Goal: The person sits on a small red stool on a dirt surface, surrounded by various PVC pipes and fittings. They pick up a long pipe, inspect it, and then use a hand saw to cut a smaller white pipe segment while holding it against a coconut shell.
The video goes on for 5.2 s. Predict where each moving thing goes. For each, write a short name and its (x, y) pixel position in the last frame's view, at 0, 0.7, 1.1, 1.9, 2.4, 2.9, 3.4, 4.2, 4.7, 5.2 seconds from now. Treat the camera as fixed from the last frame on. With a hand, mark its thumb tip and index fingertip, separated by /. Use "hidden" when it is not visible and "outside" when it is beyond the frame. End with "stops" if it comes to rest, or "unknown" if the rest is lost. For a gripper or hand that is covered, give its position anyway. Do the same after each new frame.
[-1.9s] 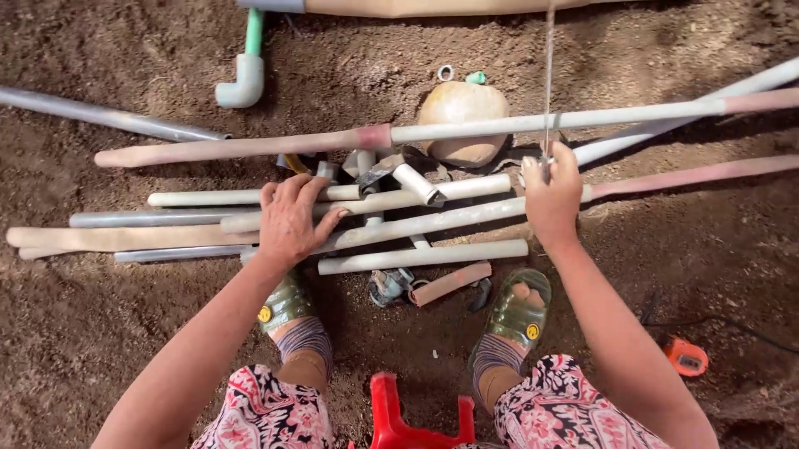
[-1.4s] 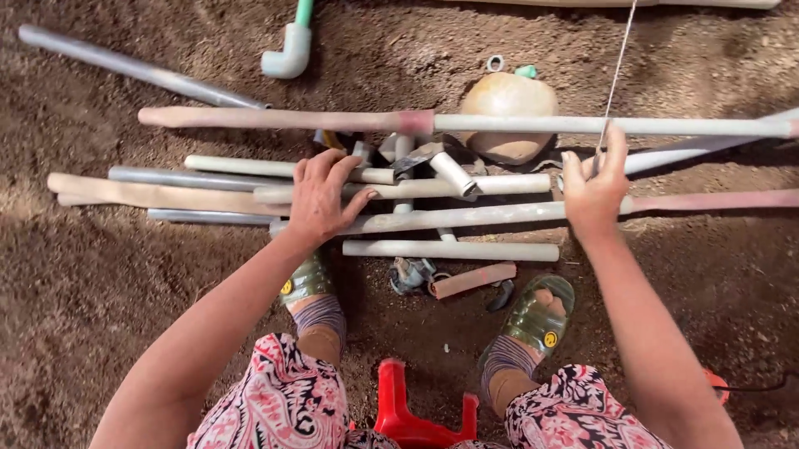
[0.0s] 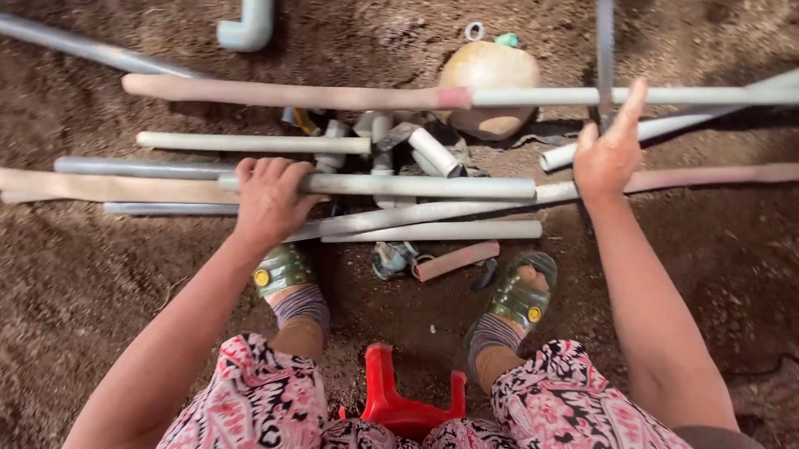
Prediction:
hacksaw blade: (605, 56) (614, 67) (575, 103) (694, 73) (570, 73) (614, 63) (618, 72) (585, 82) (586, 79) (583, 114)
long pipe with pink hose ends: (543, 96) (587, 107) (551, 164) (524, 172) (524, 172) (524, 172) (524, 172) (524, 172) (524, 172) (550, 182)
thick pale gray PVC pipe: (674, 121) (674, 121) (674, 121) (719, 96) (585, 113) (514, 104) (370, 69) (339, 121) (344, 135) (359, 127)
medium off-white PVC pipe: (378, 186) (384, 152) (374, 198) stops
left hand: (321, 199)/(308, 168) (327, 178)/(313, 140) (344, 151)/(319, 112) (370, 197)/(367, 171) (428, 224)/(418, 168) (341, 166)/(332, 129) (180, 130)/(185, 107) (141, 153)/(147, 157) (148, 135)/(122, 122) (287, 142)/(285, 113)
right hand: (596, 127)/(644, 85) (606, 125)/(619, 104) (603, 178)/(589, 159) (635, 103)/(642, 100) (520, 131)/(524, 127) (563, 126)/(577, 108) (579, 143)/(603, 118) (551, 123)/(557, 97) (547, 147)/(568, 118) (560, 190)/(582, 155)

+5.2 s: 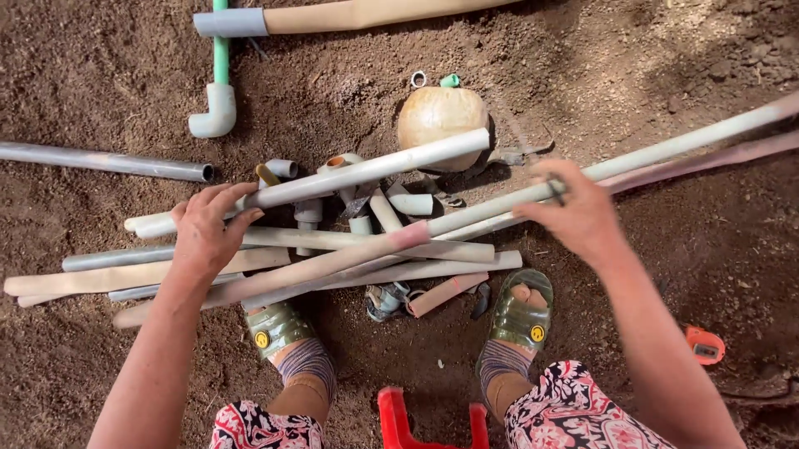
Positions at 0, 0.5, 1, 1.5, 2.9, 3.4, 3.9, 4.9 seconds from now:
hacksaw blade: (518, 137) (610, 25) (518, 90) (533, 100) (517, 106) stops
long pipe with pink hose ends: (506, 203) (515, 49) (494, 51) stops
thick pale gray PVC pipe: (322, 183) (314, 186) (327, 179) (318, 177) (340, 118) stops
short pipe piece with orange interior: (343, 172) (343, 172) (343, 172) (343, 172) (343, 172) (342, 178) (331, 226) (335, 224)
left hand: (258, 209)/(251, 184) (63, 173)/(38, 167) (248, 212)/(230, 176) (259, 218)/(248, 189) (309, 205)/(295, 191) (349, 199)/(334, 183) (328, 228)/(331, 210) (340, 233)/(345, 206)
right hand: (514, 211)/(527, 173) (586, 55)/(601, 39) (521, 169)/(531, 154) (528, 166)/(536, 161) (522, 167)/(534, 160) stops

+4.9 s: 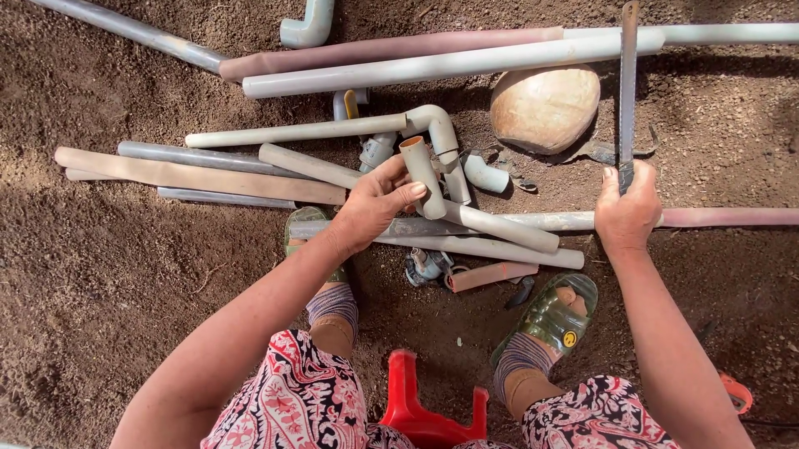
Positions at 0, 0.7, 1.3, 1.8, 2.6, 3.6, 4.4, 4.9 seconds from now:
hacksaw blade: (627, 100) (628, 101) (627, 102) (626, 101) (628, 102) (623, 103) (623, 109) (662, 107)
thin cream PVC pipe: (297, 131) (297, 131) (297, 131) (299, 149) (333, 155) stops
short pipe piece with orange interior: (423, 177) (435, 157) stops
short white pipe with elbow: (447, 152) (447, 152) (447, 152) (447, 152) (447, 152) (460, 152) (564, 123) (542, 13)
gray threaded PVC fitting: (377, 151) (379, 151) (375, 172) (371, 186) stops
left hand: (423, 188)/(431, 162) (395, 175)/(352, 158) (368, 196)/(362, 169) (355, 152)/(361, 154) (447, 180)/(463, 179) (470, 171)/(466, 137) (545, 155)/(530, 109) (534, 27)/(515, 12)
right hand: (609, 170)/(629, 166) (611, 171)/(628, 168) (609, 170)/(628, 168) (608, 171)/(628, 168) (611, 171)/(628, 167) (606, 172)/(624, 169) (611, 172)/(647, 140) (631, 178)/(654, 155)

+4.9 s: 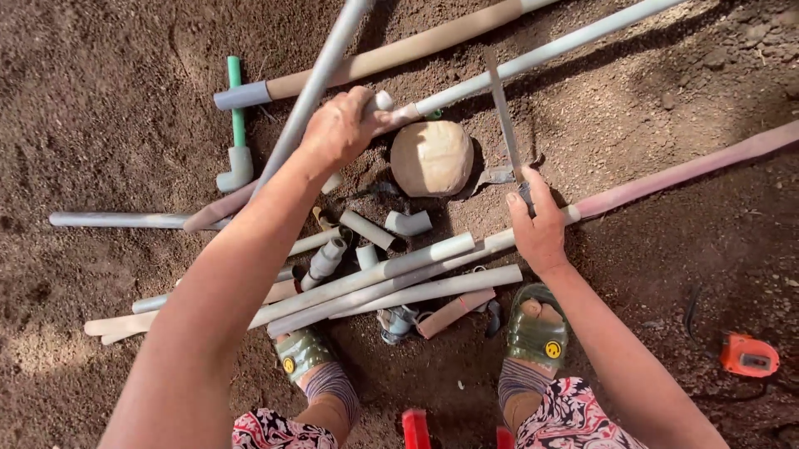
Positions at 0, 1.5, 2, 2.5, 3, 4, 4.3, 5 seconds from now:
hacksaw blade: (507, 128) (449, 161) (449, 162) (452, 169) (453, 163) (462, 159) (454, 143) (452, 140)
short white pipe with elbow: (372, 106) (425, 153) (426, 155) (423, 148) (419, 153) (426, 158) stops
left hand: (381, 113)/(368, 106) (426, 152)/(416, 145) (424, 152)/(417, 144) (431, 149)/(417, 142) (436, 174)/(411, 149) (442, 183)/(419, 161) stops
right hand: (511, 190)/(524, 164) (477, 202)/(465, 184) (473, 199)/(465, 180) (473, 206)/(465, 188) (480, 210)/(476, 189) (489, 211)/(482, 193) (491, 186)/(477, 169) (475, 187)/(469, 171)

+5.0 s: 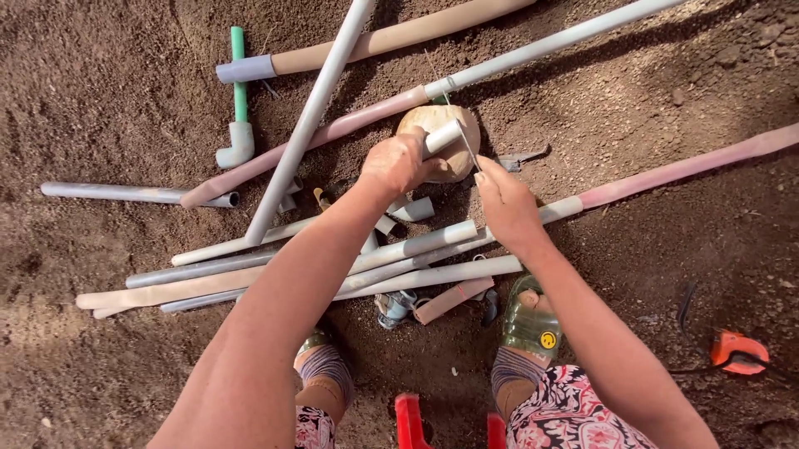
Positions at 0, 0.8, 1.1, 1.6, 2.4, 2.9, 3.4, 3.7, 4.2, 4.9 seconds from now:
hacksaw blade: (458, 122) (458, 125) (450, 108) (463, 129) (462, 102) (461, 105) (462, 101) (462, 98) (464, 104) (460, 106)
short white pipe with elbow: (434, 141) (441, 157) (440, 152) (443, 150) (445, 139) (447, 147) stops
left hand: (443, 166)/(422, 144) (443, 179)/(426, 155) (445, 178)/(426, 158) (447, 175)/(426, 153) (447, 173)/(432, 139) (454, 174)/(437, 142) stops
right hand: (481, 171)/(474, 155) (481, 177)/(475, 161) (476, 165)/(466, 148) (491, 195)/(480, 174) (483, 156)/(477, 139) (490, 163)/(479, 148) (485, 167)/(479, 152) (484, 168)/(480, 153) (484, 169)/(486, 150) (485, 166)/(479, 151)

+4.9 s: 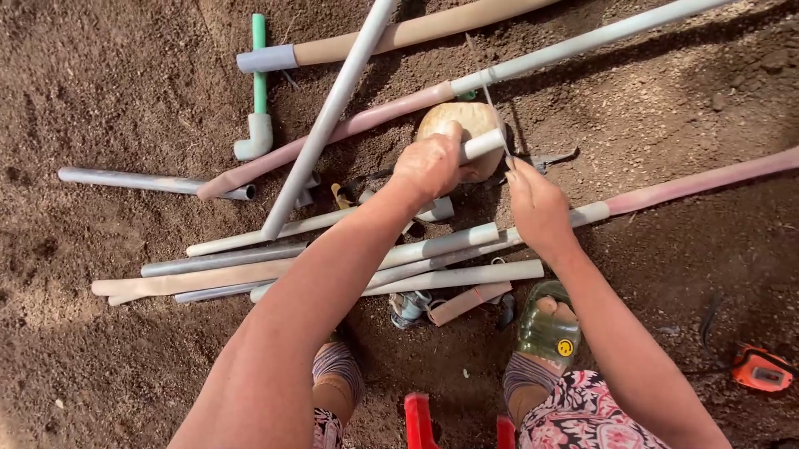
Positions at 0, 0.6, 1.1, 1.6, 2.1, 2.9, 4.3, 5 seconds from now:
hacksaw blade: (492, 106) (496, 114) (496, 122) (500, 129) (501, 136) stops
right hand: (515, 170)/(508, 153) (513, 177)/(505, 165) (511, 184)/(503, 171) (518, 201)/(511, 184) (524, 211)/(514, 195) (519, 209)/(519, 193) (510, 198)/(512, 182) (507, 202)/(509, 184)

